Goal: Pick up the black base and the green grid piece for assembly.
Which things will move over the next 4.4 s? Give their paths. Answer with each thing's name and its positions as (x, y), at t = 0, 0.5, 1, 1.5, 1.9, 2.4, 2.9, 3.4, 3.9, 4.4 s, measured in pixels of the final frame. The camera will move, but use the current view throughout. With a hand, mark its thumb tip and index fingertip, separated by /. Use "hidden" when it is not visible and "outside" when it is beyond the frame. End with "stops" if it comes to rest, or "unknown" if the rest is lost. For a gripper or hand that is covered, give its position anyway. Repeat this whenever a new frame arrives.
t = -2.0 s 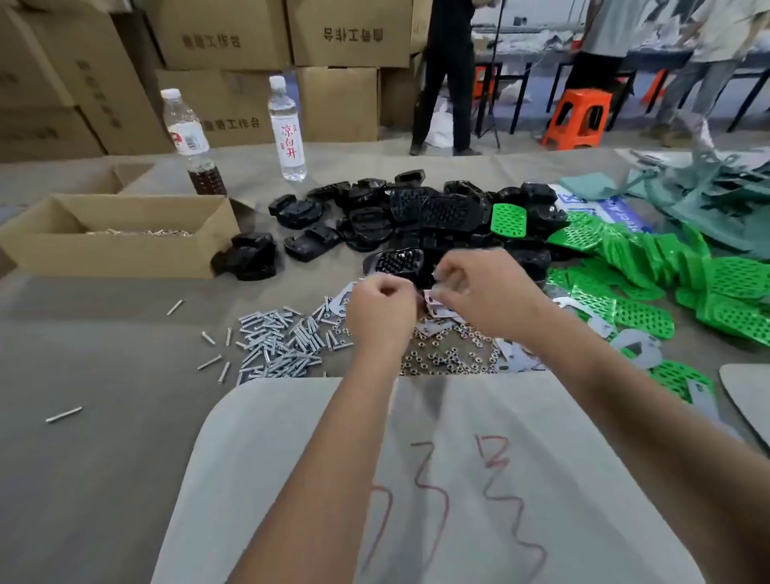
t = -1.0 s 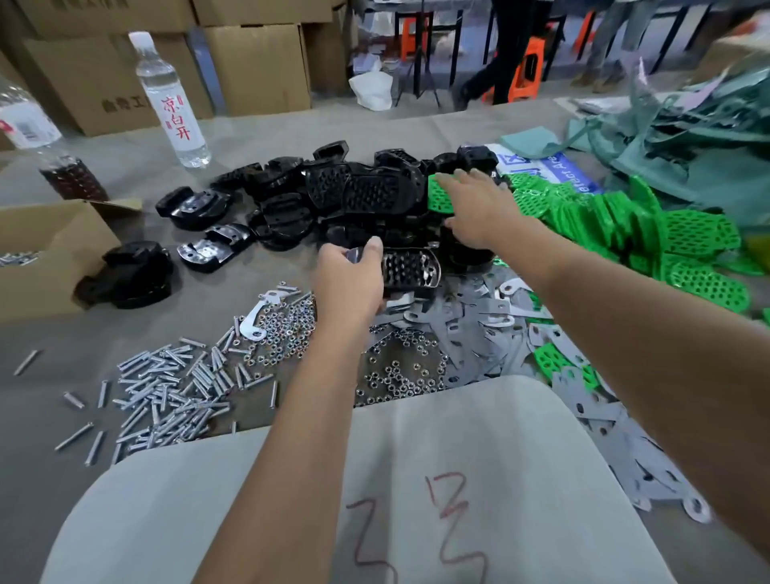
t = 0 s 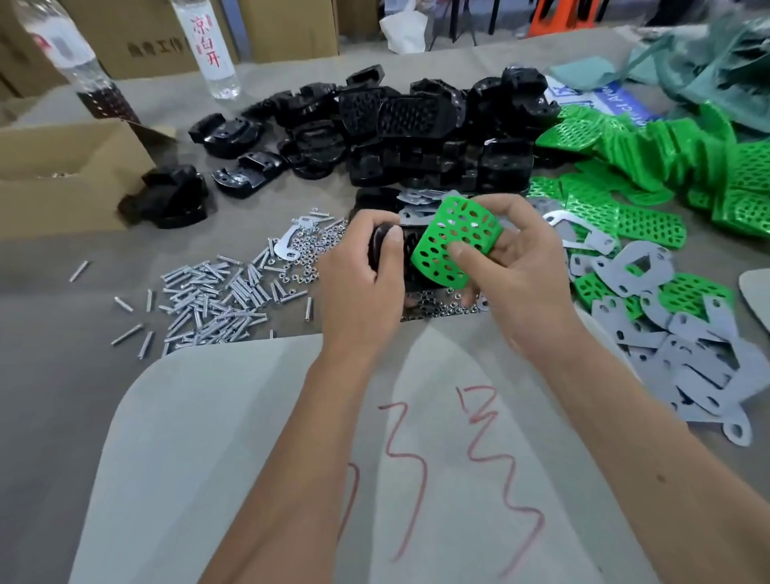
black plastic base: (407, 256) (409, 250) (407, 247) (423, 253) (422, 254) (418, 249) (426, 247) (427, 250) (417, 239) (421, 240)
green perforated grid piece: (456, 241) (481, 218) (454, 236) (439, 248) (440, 250) (432, 247) (439, 247) (440, 248) (429, 238) (432, 238)
left hand: (389, 230)/(401, 226) (373, 223)/(395, 223) (376, 231)/(398, 247) (387, 230)/(403, 242) (404, 240)/(405, 245) (418, 256)/(403, 236) (409, 227)/(412, 226) (413, 229)/(408, 234) (397, 219)/(398, 225) (421, 244)/(410, 230)
right hand: (452, 247)/(466, 216) (480, 216)/(491, 196) (457, 221)/(458, 214) (434, 244)/(442, 220) (434, 245)/(452, 221) (427, 241)/(466, 228) (436, 244)/(450, 228) (446, 245)/(435, 233) (453, 234)/(436, 222) (455, 236)/(436, 224)

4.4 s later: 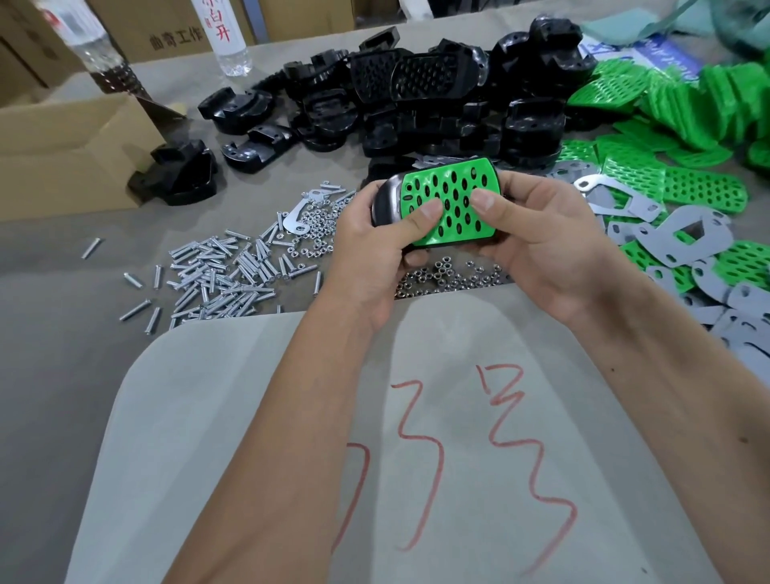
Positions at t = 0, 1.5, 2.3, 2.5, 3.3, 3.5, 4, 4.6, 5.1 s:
black plastic base: (437, 204) (422, 190) (433, 201) (436, 204) (443, 215) (447, 213) (438, 240) (440, 224) (435, 212)
green perforated grid piece: (450, 202) (431, 184) (447, 196) (449, 199) (458, 212) (461, 210) (448, 236) (449, 221) (448, 210)
left hand: (438, 210)/(425, 196) (422, 196)/(416, 186) (435, 199)/(429, 194) (437, 204)/(432, 197) (440, 200)/(440, 203) (450, 203)/(445, 201) (437, 195)/(436, 217) (443, 225)/(442, 210) (417, 189)/(427, 198)
right hand: (476, 198)/(454, 189) (481, 193)/(452, 189) (474, 203)/(454, 193) (472, 199)/(450, 198) (482, 186)/(465, 193) (484, 185)/(466, 190) (460, 206)/(441, 206) (477, 211)/(453, 192) (469, 202)/(459, 181)

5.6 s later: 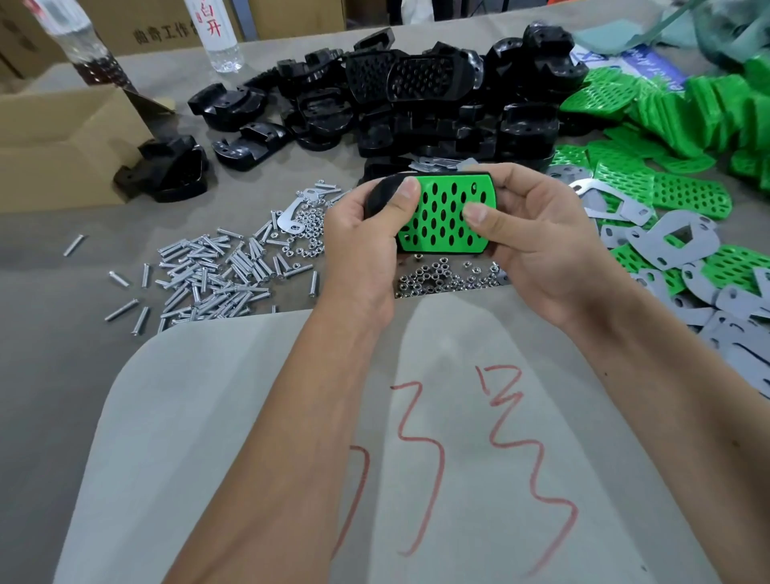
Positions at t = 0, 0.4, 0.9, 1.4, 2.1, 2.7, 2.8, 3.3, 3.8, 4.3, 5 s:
black plastic base: (432, 213) (439, 218) (445, 215) (447, 206) (466, 204) (465, 211) (469, 202) (457, 189) (459, 200) (413, 174) (454, 167)
green perforated grid piece: (445, 213) (452, 221) (428, 185) (430, 177) (448, 180) (465, 183) (469, 176) (457, 172) (453, 183) (426, 173) (455, 178)
left hand: (414, 188)/(420, 195) (423, 192)/(430, 190) (417, 189)/(429, 182) (415, 191)/(423, 181) (448, 211)/(442, 210) (449, 224)/(432, 212) (448, 216)/(433, 200) (442, 200)/(422, 189) (446, 201)/(445, 167) (418, 202)/(426, 208) (432, 198)/(440, 203)
right hand: (469, 210)/(460, 182) (485, 177)/(440, 201) (481, 185)/(451, 174) (478, 192)/(452, 172) (459, 210)/(477, 197) (473, 212)/(498, 207) (476, 202)/(499, 195) (474, 192)/(492, 170) (470, 205)/(496, 199) (434, 222)/(455, 217) (477, 187)/(469, 202)

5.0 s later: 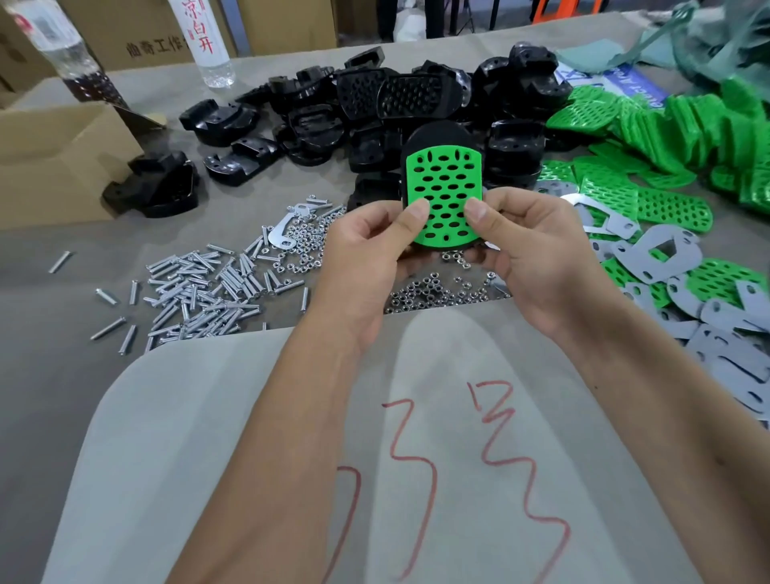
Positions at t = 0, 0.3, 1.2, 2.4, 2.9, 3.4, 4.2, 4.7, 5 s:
black plastic base: (443, 185) (437, 188) (429, 189) (426, 186) (422, 188) (430, 186) (418, 185) (423, 195) (423, 196)
green perforated grid piece: (444, 196) (438, 201) (431, 203) (423, 197) (422, 203) (433, 199) (417, 201) (423, 213) (424, 214)
left hand: (422, 215)/(430, 220) (428, 223)/(434, 221) (432, 222)/(434, 213) (418, 210)/(431, 206) (421, 216)/(426, 211) (421, 213)/(432, 218) (420, 194)/(424, 209) (435, 221)/(424, 209) (436, 223)/(420, 214)
right hand: (466, 205)/(458, 219) (464, 210)/(460, 228) (466, 215)/(439, 214) (467, 205)/(435, 214) (466, 212)/(433, 216) (469, 209)/(444, 207) (460, 211)/(431, 220) stops

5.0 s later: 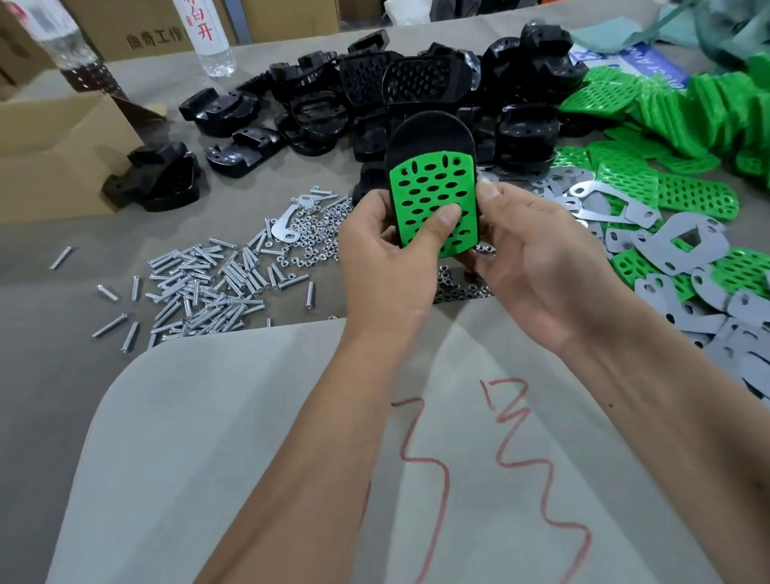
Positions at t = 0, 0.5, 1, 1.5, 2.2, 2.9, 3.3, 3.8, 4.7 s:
black plastic base: (432, 184) (432, 179) (428, 183) (430, 171) (444, 230) (464, 228) (464, 228) (463, 231) (471, 230)
green perforated grid piece: (433, 204) (431, 194) (429, 199) (432, 189) (438, 215) (485, 207) hidden hidden hidden
left hand: (445, 213)/(429, 204) (437, 199)/(436, 197) (439, 203)/(437, 195) (441, 197)/(436, 191) (429, 200)/(436, 230) (440, 217)/(442, 191) (447, 216)/(446, 194) (440, 234)/(430, 212) (449, 227)/(430, 207)
right hand: (481, 194)/(443, 207) (473, 201)/(447, 213) (477, 204)/(443, 210) (485, 196)/(450, 203) (464, 224)/(459, 210) (468, 216)/(457, 209) (474, 215)/(463, 213) (472, 210)/(473, 213) (471, 220)/(486, 219)

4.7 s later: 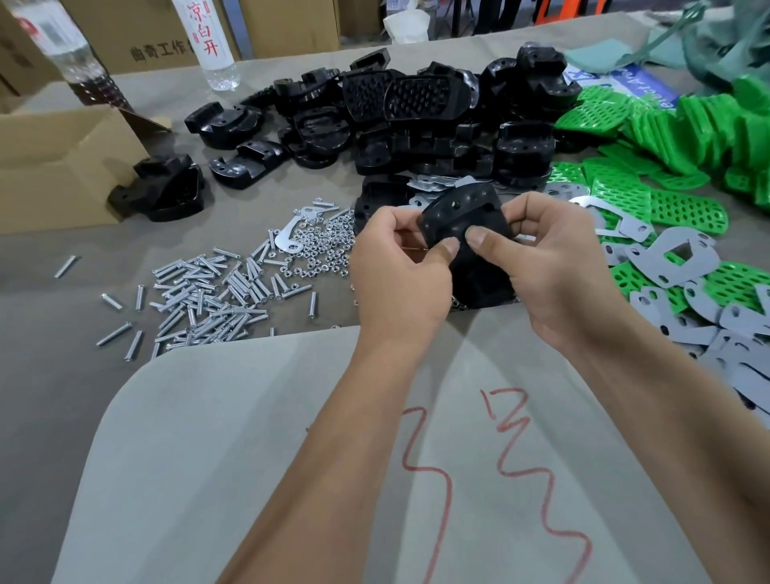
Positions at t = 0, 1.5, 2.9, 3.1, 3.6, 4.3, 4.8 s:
black plastic base: (470, 243) (469, 236) (483, 226) (475, 233) (450, 223) (457, 234) (456, 237)
left hand: (449, 240)/(430, 221) (451, 248)/(433, 238) (483, 260)/(469, 237) (477, 259)/(455, 255) (445, 228)/(443, 235) (442, 227)/(435, 229) (436, 222)/(438, 224)
right hand: (470, 234)/(485, 233) (467, 253)/(499, 235) (485, 248)/(507, 212) (472, 254)/(513, 229) (476, 225)/(482, 182) (475, 219)/(455, 231) (481, 213)/(447, 221)

